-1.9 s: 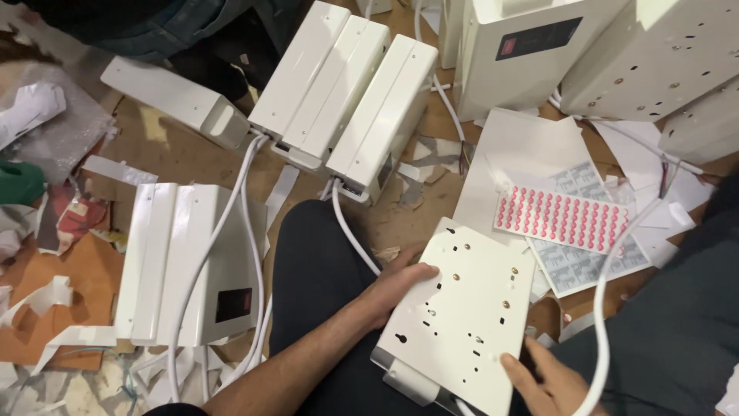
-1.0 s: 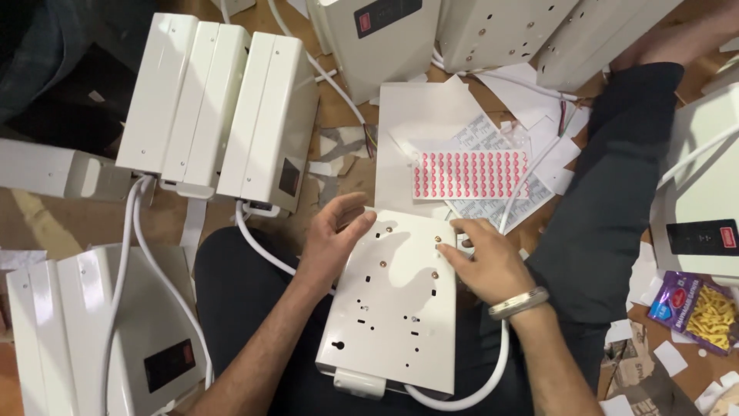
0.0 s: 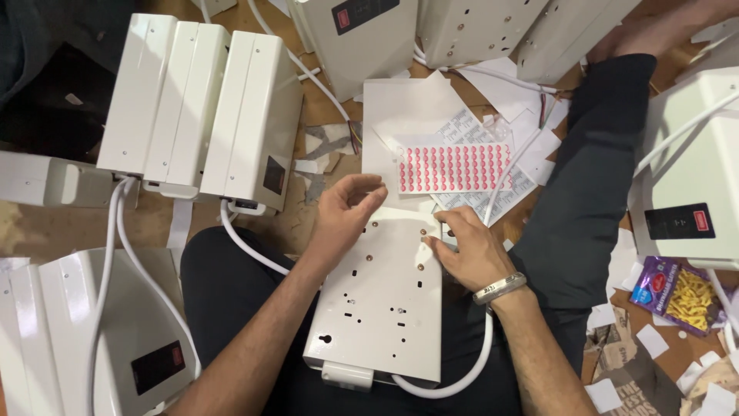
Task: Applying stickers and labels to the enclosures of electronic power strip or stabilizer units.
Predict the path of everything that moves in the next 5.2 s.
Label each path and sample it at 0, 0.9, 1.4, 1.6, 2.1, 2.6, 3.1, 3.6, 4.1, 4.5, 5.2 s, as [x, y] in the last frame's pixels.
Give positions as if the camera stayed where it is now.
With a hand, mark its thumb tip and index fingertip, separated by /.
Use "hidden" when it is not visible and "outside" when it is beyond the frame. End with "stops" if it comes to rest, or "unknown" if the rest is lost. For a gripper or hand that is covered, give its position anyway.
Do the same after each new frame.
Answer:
white stabilizer unit with cable: [379, 298] [389, 288] [389, 288] [389, 288] [389, 288] [389, 288] [389, 288] [389, 288] [389, 288] [389, 288] [382, 282]
sheet of red round stickers: [454, 169] [461, 172] [485, 175] [494, 172] [507, 162] [521, 174] [455, 140] stops
small red round sticker: hidden hidden hidden hidden [420, 172] [332, 163] [392, 232] [394, 236] [397, 241] [398, 244] [414, 243]
left hand: [383, 194]/[381, 184] [416, 181]/[414, 167] [430, 192]/[425, 171] [430, 189]/[425, 173] [412, 176]/[412, 169] [326, 167]/[332, 167] [387, 235]/[387, 231] [390, 245]/[392, 238] [378, 252]/[388, 248] [358, 256]/[390, 246] [359, 291]/[334, 243]
right hand: [429, 239]/[439, 215] [459, 185]/[436, 186] [446, 194]/[441, 187] [446, 193]/[439, 187] [447, 191]/[445, 180] [468, 189]/[471, 177] [482, 179]/[522, 174] [467, 181]/[483, 169] [463, 184]/[473, 172] [459, 185]/[465, 175] [428, 250]/[419, 240]

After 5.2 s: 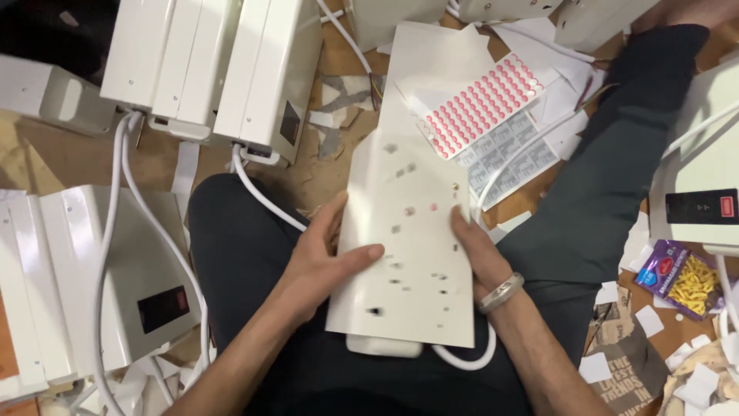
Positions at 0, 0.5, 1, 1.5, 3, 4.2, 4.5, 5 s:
white stabilizer unit with cable: [406, 243] [501, 226] [429, 220] [393, 220] [333, 215] [360, 223] [387, 221] [396, 182]
small red round sticker: [434, 207] [440, 207] [446, 206] [392, 245] hidden hidden hidden hidden
left hand: [376, 251]/[351, 201] [431, 291]/[418, 192] [395, 218]/[372, 178] [348, 231]/[360, 189] [353, 204]/[378, 204] [343, 182]/[384, 185] [334, 177]/[369, 166] [311, 93]/[371, 85]
right hand: [447, 216]/[435, 206] [486, 205]/[458, 192] [467, 235]/[479, 186] [450, 280]/[472, 193] [323, 331]/[355, 246] [368, 272]/[391, 204] [368, 281]/[416, 196] [360, 262]/[392, 223]

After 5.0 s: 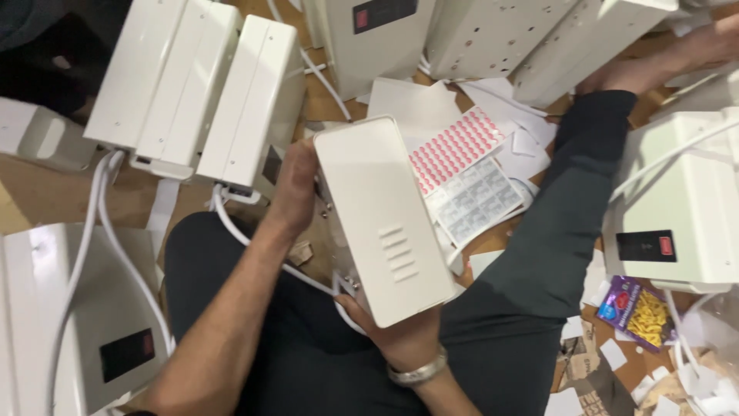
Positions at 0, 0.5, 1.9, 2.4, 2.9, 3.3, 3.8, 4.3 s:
white stabilizer unit with cable: [376, 222] [365, 241] [377, 208] [374, 195] [371, 201] stops
sheet of silver printed labels: [464, 185] [464, 185] [466, 170] [459, 169] [503, 130] [532, 117] [515, 122] [525, 122]
single silver printed label: hidden hidden hidden hidden hidden [460, 107] [448, 109] [452, 120]
left hand: [298, 143]/[352, 134] [329, 152]/[385, 161] [408, 125]/[384, 130] [404, 113]/[384, 115] [403, 116]/[411, 100] [461, 116]/[418, 45] [440, 117]/[434, 73] [444, 118]/[444, 87]
right hand: [342, 299]/[373, 260] [358, 270]/[396, 231] [480, 176]/[500, 164] [479, 171]/[509, 157] [554, 152]/[564, 137] [578, 178]/[579, 162] [546, 182]/[544, 168] [536, 172]/[542, 153]

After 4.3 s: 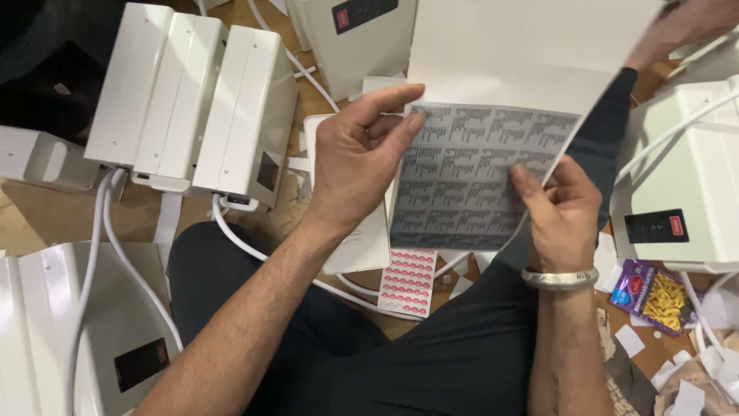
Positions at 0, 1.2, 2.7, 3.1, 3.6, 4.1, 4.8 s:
white stabilizer unit with cable: [350, 208] [350, 208] [350, 208] [350, 208] [357, 202] [377, 250] [378, 251]
sheet of silver printed labels: [497, 121] [494, 133] [407, 164] stops
single silver printed label: [431, 122] [445, 114] [428, 135] [434, 120] [441, 190] [382, 232] [379, 231]
left hand: [418, 121]/[417, 90] [427, 127]/[429, 115] [421, 125]/[411, 89] [414, 120]/[398, 75] [331, 114]/[360, 122] [319, 199]/[369, 189] [317, 201]/[351, 158]
right hand: [520, 171]/[526, 151] [537, 159]/[533, 150] [443, 135]/[443, 121] [443, 138]/[435, 139] [454, 200]/[443, 199] [397, 242]/[386, 245] [392, 237]/[382, 246]

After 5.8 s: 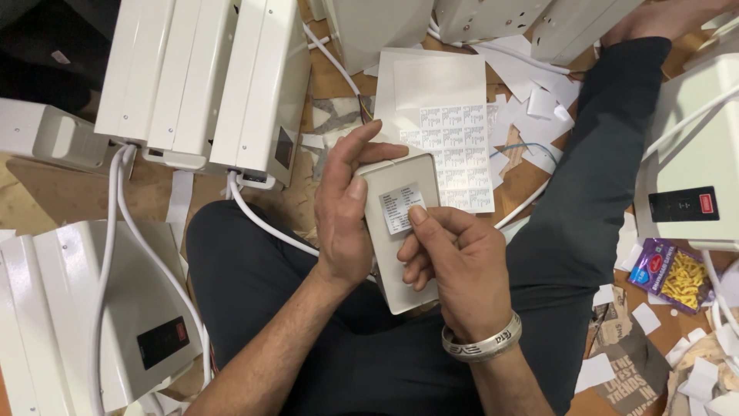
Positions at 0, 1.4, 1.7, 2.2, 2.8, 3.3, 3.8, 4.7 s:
white stabilizer unit with cable: [400, 231] [406, 227] [410, 229] [394, 210] [377, 201] [384, 195] [382, 200] [438, 193]
single silver printed label: [402, 209] [408, 202] [413, 205] [393, 179] [371, 167] [379, 161] [369, 160] [436, 158]
left hand: [359, 182]/[373, 125] [404, 188]/[383, 124] [411, 190]/[387, 121] [391, 166]/[358, 94] [387, 164]/[353, 99] [383, 183]/[347, 91] [404, 151]/[361, 90] [419, 150]/[405, 112]
right hand: [420, 213]/[405, 228] [426, 211]/[409, 219] [438, 226]/[414, 224] [449, 251]/[442, 247] [412, 223]/[415, 200] [419, 217]/[421, 197] [413, 219]/[417, 198] [430, 277]/[468, 222]

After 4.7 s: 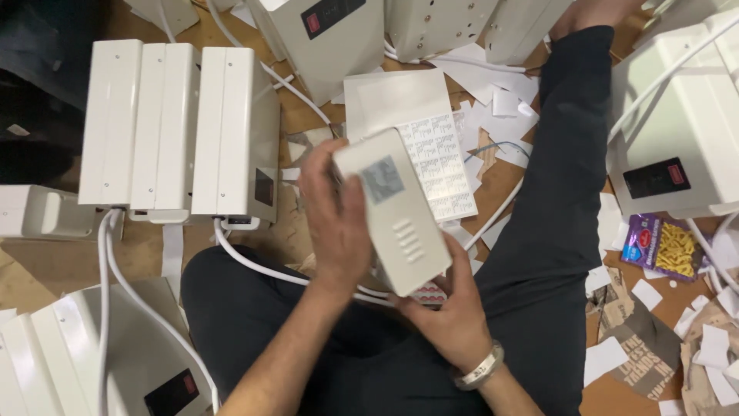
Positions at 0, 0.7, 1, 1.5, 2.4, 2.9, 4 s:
white stabilizer unit with cable: [390, 213] [413, 244] [476, 271] [545, 270] [453, 219] [390, 257] [383, 222]
small red round sticker: hidden [446, 247] hidden hidden hidden [423, 283] [381, 184]
left hand: [357, 178]/[342, 145] [308, 188]/[343, 183] [399, 339]/[378, 199] [520, 408]/[486, 224] [344, 236]/[353, 188] [327, 271]/[323, 240] [306, 236]/[341, 244]
right hand: [399, 292]/[429, 234] [457, 287]/[493, 242] [563, 256]/[532, 231] [591, 264]/[556, 236] [545, 240]/[510, 221] [475, 283]/[479, 228] [482, 229]/[477, 179]

